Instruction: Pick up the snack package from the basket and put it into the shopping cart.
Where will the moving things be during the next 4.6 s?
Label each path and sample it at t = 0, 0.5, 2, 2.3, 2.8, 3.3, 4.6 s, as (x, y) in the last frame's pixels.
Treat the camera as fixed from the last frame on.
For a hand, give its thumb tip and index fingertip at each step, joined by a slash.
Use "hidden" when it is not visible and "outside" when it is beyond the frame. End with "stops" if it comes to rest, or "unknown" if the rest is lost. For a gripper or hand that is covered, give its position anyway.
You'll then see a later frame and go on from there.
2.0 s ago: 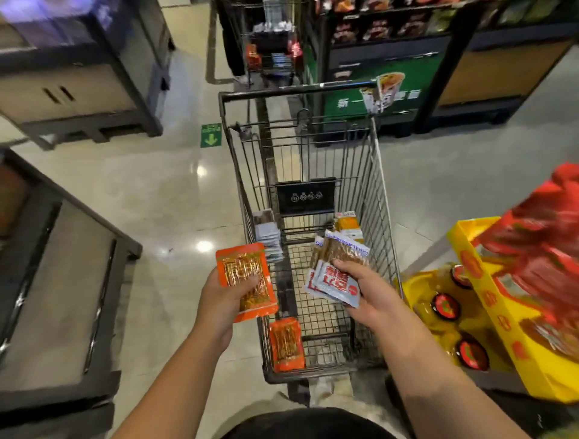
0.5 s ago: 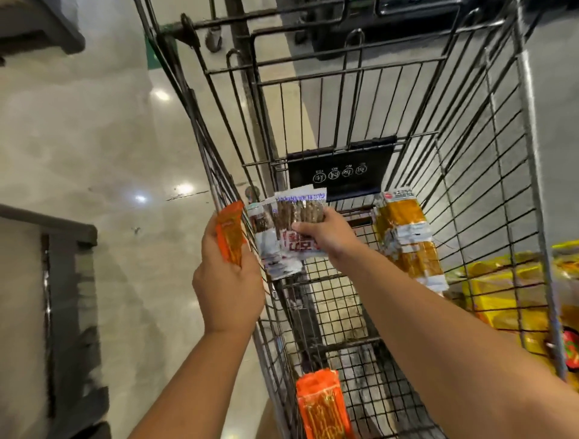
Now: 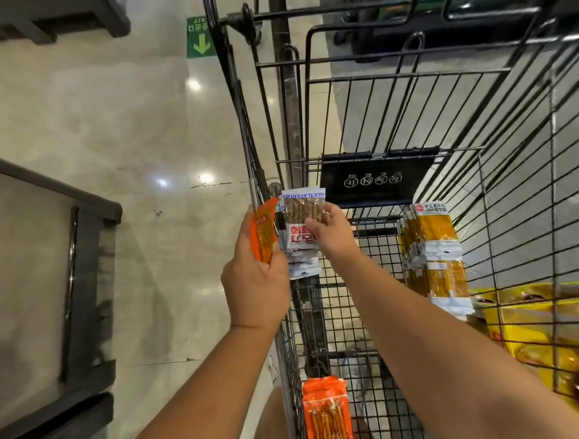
orange snack packet: (264, 231) (264, 229) (360, 391) outside outside outside outside
bunch of white and brown snack packets: (303, 220) (297, 215) (290, 214) stops
left hand: (273, 242)/(254, 210) (272, 243)/(251, 208) (301, 317)/(314, 324) (412, 394)/(417, 400) (317, 413)/(277, 381) (293, 406)/(280, 379) (307, 418)/(286, 389)
right hand: (308, 221)/(316, 206) (303, 219)/(306, 208) (420, 366)/(409, 363) (464, 396)/(438, 389) (401, 425)/(405, 399) (341, 421)/(334, 378) outside/(396, 421)

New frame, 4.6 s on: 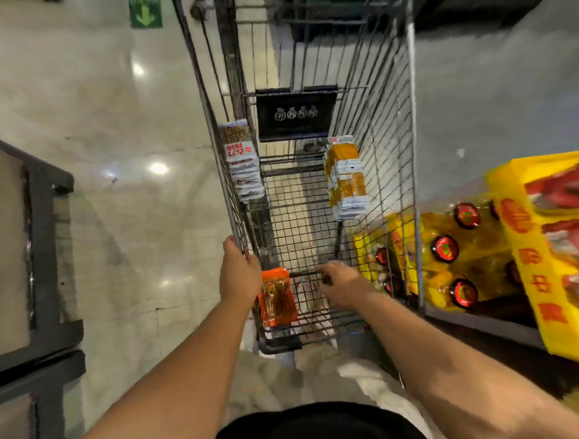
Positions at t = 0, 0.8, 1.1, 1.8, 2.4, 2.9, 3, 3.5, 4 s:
left hand: (252, 252)/(237, 240) outside outside outside unknown
right hand: (322, 285)/(315, 266) outside outside outside outside outside outside unknown

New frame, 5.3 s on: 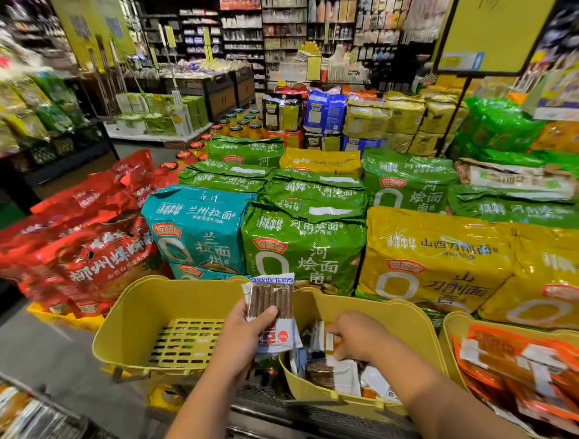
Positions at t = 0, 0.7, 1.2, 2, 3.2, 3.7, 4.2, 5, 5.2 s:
white and brown snack packet with red lettering: (272, 312) (271, 320) (265, 322) (154, 373) outside outside outside outside outside
white and amber snack packets: (329, 340) (335, 334) (332, 342) (230, 358) outside outside outside outside outside
left hand: (275, 309)/(272, 301) (275, 315)/(274, 307) (269, 317)/(267, 312) (155, 365)/(155, 352) outside outside outside outside outside
right hand: (337, 356)/(331, 331) (344, 330)/(330, 318) (332, 350)/(329, 317) (221, 350)/(220, 325) outside outside outside outside outside

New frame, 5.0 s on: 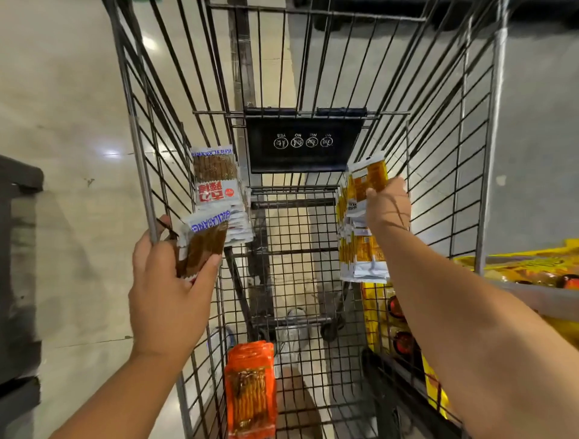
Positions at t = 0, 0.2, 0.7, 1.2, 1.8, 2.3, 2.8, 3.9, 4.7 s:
white and brown snack packet with red lettering: (204, 240) (204, 242) (207, 241) (210, 239) (240, 265) (288, 223) (269, 211) (262, 221) (262, 221)
white and amber snack packets: (368, 182) (365, 172) (368, 248) (367, 245) (370, 251) (370, 251) (370, 251) (370, 251) hidden
left hand: (218, 256)/(198, 241) (217, 259)/(201, 246) (220, 257)/(200, 249) (222, 255)/(201, 239) (206, 251)/(197, 234) (169, 248)/(136, 211) (174, 251)/(139, 209) (200, 260)/(136, 209) unknown
right hand: (375, 186)/(383, 186) (377, 179)/(382, 173) (366, 263)/(379, 252) (350, 253)/(355, 240) (247, 264)/(240, 252) (290, 224)/(289, 220) (269, 219)/(281, 204) (300, 331)/(301, 310) unknown

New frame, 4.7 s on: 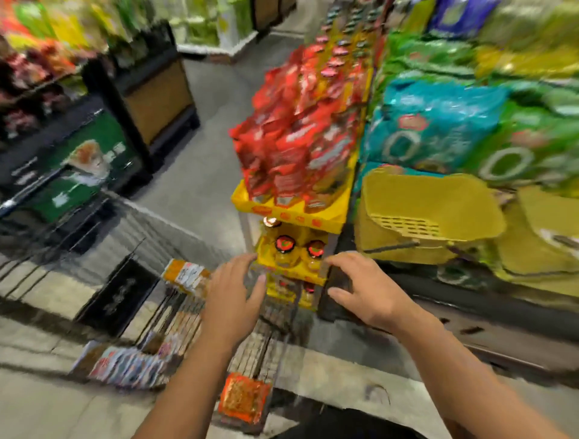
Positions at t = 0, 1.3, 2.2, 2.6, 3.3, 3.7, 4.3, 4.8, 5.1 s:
white and brown snack packet: hidden (554, 241) outside outside outside outside hidden hidden hidden
white and brown snack packet: hidden hidden hidden outside outside outside (571, 189) outside outside
left hand: (264, 275)/(257, 261) (558, 219)/(545, 205) outside outside outside outside outside/(554, 177) outside/(578, 178) outside
right hand: (328, 288)/(324, 256) (563, 260)/(540, 226) outside outside outside outside (551, 261)/(531, 247) outside outside

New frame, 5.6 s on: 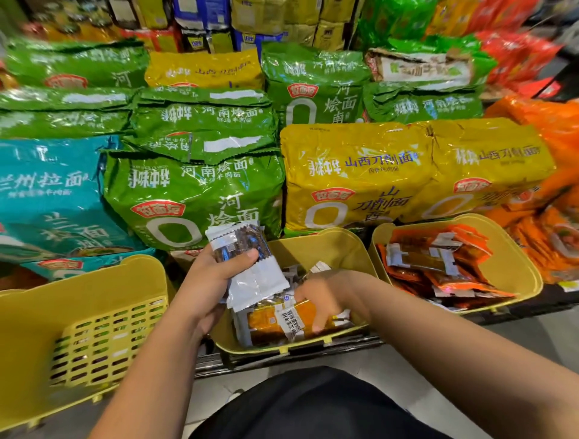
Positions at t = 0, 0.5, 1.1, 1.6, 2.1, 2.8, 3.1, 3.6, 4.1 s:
white and brown snack packet: (247, 265) (250, 257) (214, 328) outside outside hidden hidden outside outside
white and amber snack packets: (312, 316) (326, 305) (321, 284) (208, 393) outside outside outside outside outside
left hand: (257, 255)/(255, 239) (259, 248)/(254, 230) (233, 313)/(205, 291) outside outside unknown
right hand: (314, 328)/(295, 295) (312, 296)/(317, 286) (314, 262)/(289, 254) (193, 405)/(168, 370) outside outside outside outside outside

